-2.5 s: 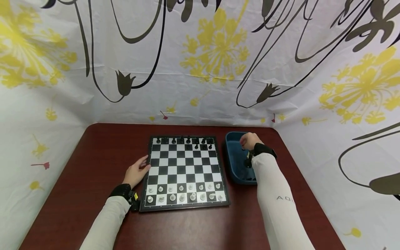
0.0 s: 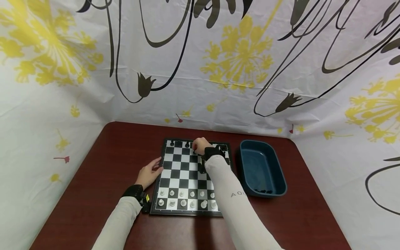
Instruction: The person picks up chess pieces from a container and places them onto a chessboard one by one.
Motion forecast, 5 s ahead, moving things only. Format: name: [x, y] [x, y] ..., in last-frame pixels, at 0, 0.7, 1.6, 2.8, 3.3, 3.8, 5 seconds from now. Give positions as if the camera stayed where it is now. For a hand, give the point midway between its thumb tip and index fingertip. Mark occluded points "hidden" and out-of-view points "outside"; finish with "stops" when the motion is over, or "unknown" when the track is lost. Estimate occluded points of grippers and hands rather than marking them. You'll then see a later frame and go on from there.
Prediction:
black chess pawn: [269, 192] [269, 192] hidden hidden hidden hidden [259, 155]
right hand: [197, 151] [207, 143] [258, 155] unknown

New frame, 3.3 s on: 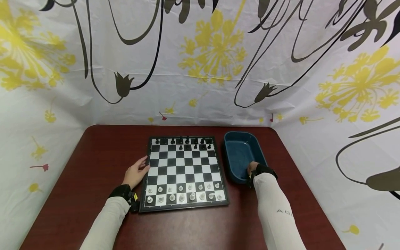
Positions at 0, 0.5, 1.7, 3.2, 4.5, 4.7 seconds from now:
black chess pawn: hidden hidden [241, 145] [187, 136] [170, 147] [170, 146]

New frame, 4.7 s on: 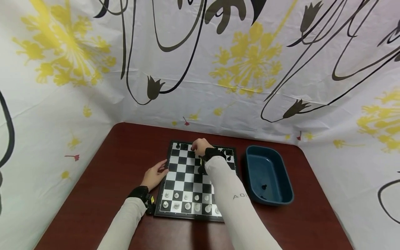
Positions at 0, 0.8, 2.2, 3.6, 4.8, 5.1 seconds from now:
black chess pawn: [264, 187] [264, 187] [264, 187] [268, 181] [249, 151] [233, 146]
right hand: [196, 151] [237, 146] [273, 177] [272, 179] [253, 151] [236, 146]

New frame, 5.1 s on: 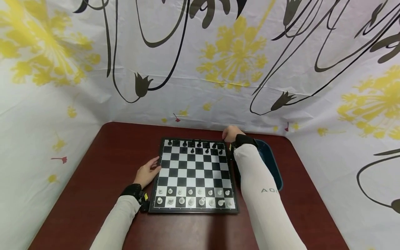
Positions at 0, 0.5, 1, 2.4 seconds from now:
black chess pawn: [223, 140] [199, 141] [180, 144] [175, 149]
right hand: [226, 140] [202, 140] [183, 143] unknown

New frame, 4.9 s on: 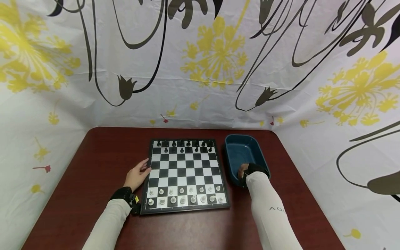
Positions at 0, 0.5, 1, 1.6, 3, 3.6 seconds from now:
black chess pawn: hidden hidden hidden [240, 154] [175, 143] [158, 149]

